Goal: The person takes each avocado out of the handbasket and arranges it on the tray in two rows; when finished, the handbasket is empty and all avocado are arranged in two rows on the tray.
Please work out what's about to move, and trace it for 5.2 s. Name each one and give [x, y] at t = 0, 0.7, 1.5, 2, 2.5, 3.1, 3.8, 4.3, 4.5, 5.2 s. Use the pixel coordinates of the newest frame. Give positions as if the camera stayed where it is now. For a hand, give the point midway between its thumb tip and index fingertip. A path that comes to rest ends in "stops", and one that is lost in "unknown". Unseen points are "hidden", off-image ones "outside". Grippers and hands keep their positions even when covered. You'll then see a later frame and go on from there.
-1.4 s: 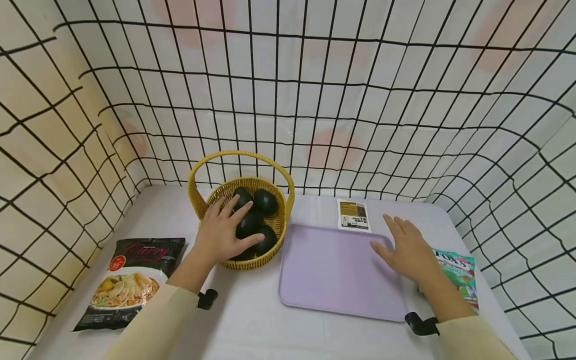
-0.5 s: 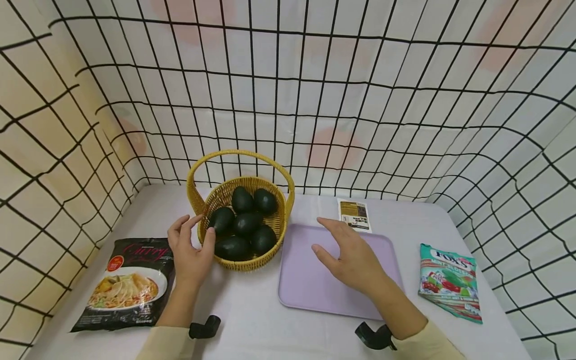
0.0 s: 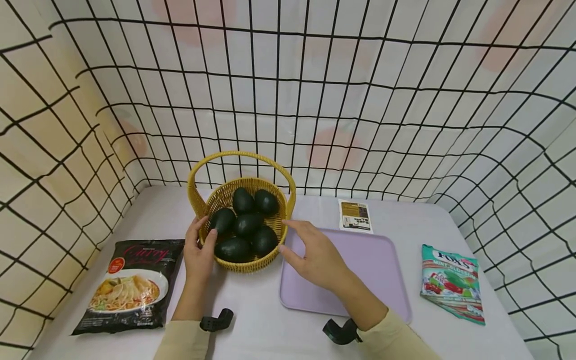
dark green avocado: [248, 224] [248, 224] [247, 219] [246, 218] [248, 212] [247, 215] [281, 231] [302, 239] [301, 239] [297, 235]
right hand: [284, 235] [245, 216] [249, 214] [245, 216] [245, 209] [250, 213] [286, 233] [305, 238] [303, 237] [302, 233]

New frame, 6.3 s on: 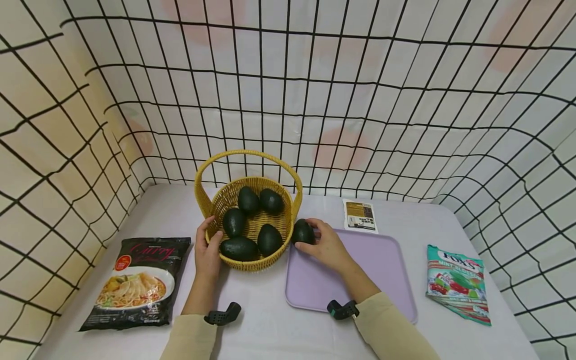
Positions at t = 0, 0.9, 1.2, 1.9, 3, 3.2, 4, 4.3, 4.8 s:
dark green avocado: [269, 240] [269, 240] [269, 240] [269, 240] [258, 237] [257, 237] [256, 225] [261, 223] [284, 229]
right hand: [304, 232] [305, 225] [285, 225] [255, 230] [258, 237] [257, 236] [258, 223] [263, 221] [286, 226]

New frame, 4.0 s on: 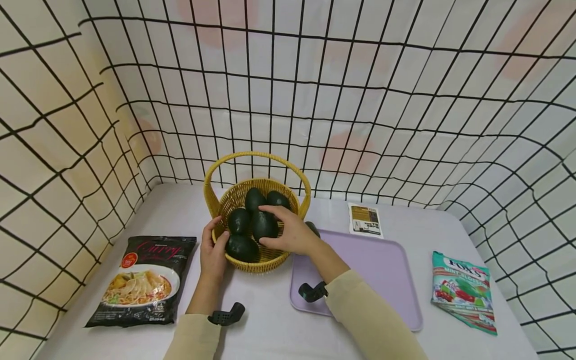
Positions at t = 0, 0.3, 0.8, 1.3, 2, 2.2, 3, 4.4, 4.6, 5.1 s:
dark green avocado: [265, 226] [269, 224] [292, 230] [326, 232] [349, 241] stops
right hand: [264, 224] [270, 222] [293, 228] [327, 230] [351, 236] [352, 235] [354, 233] [279, 233] [263, 238] [247, 242]

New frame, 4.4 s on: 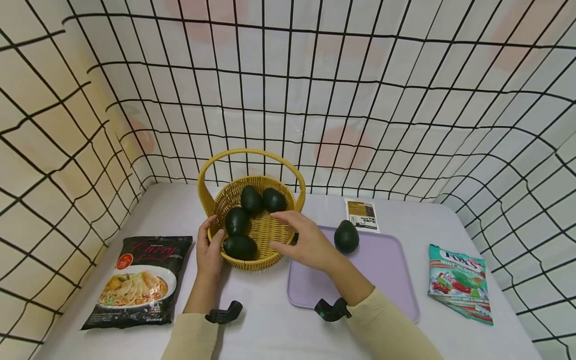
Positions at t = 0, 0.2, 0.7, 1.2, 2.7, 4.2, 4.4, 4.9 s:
dark green avocado: [240, 247] [240, 247] [239, 246] hidden [269, 227] [365, 218] [376, 222] [394, 235]
right hand: [275, 230] [259, 236] [243, 240] unknown

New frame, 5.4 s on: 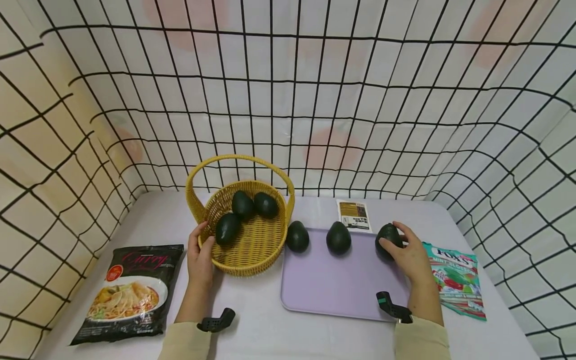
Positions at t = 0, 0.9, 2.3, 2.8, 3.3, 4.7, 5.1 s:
right hand: [390, 229] [386, 232] [353, 220] [306, 236] [265, 238] [227, 225] [227, 229]

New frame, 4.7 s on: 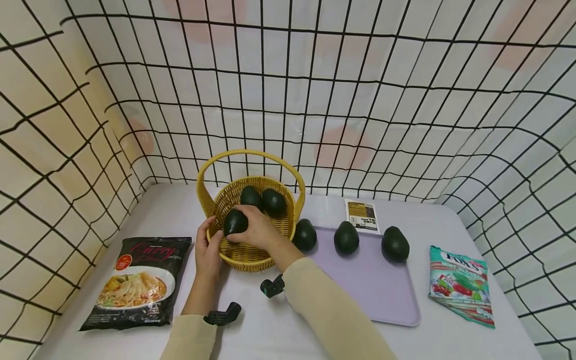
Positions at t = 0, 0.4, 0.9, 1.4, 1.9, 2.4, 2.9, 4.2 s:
dark green avocado: [236, 224] [235, 227] [234, 228] [235, 224] [238, 211] [245, 214] [263, 228] [302, 277]
right hand: [236, 221] [235, 224] [236, 226] [237, 221] [240, 209] [247, 212] [264, 226] [300, 275]

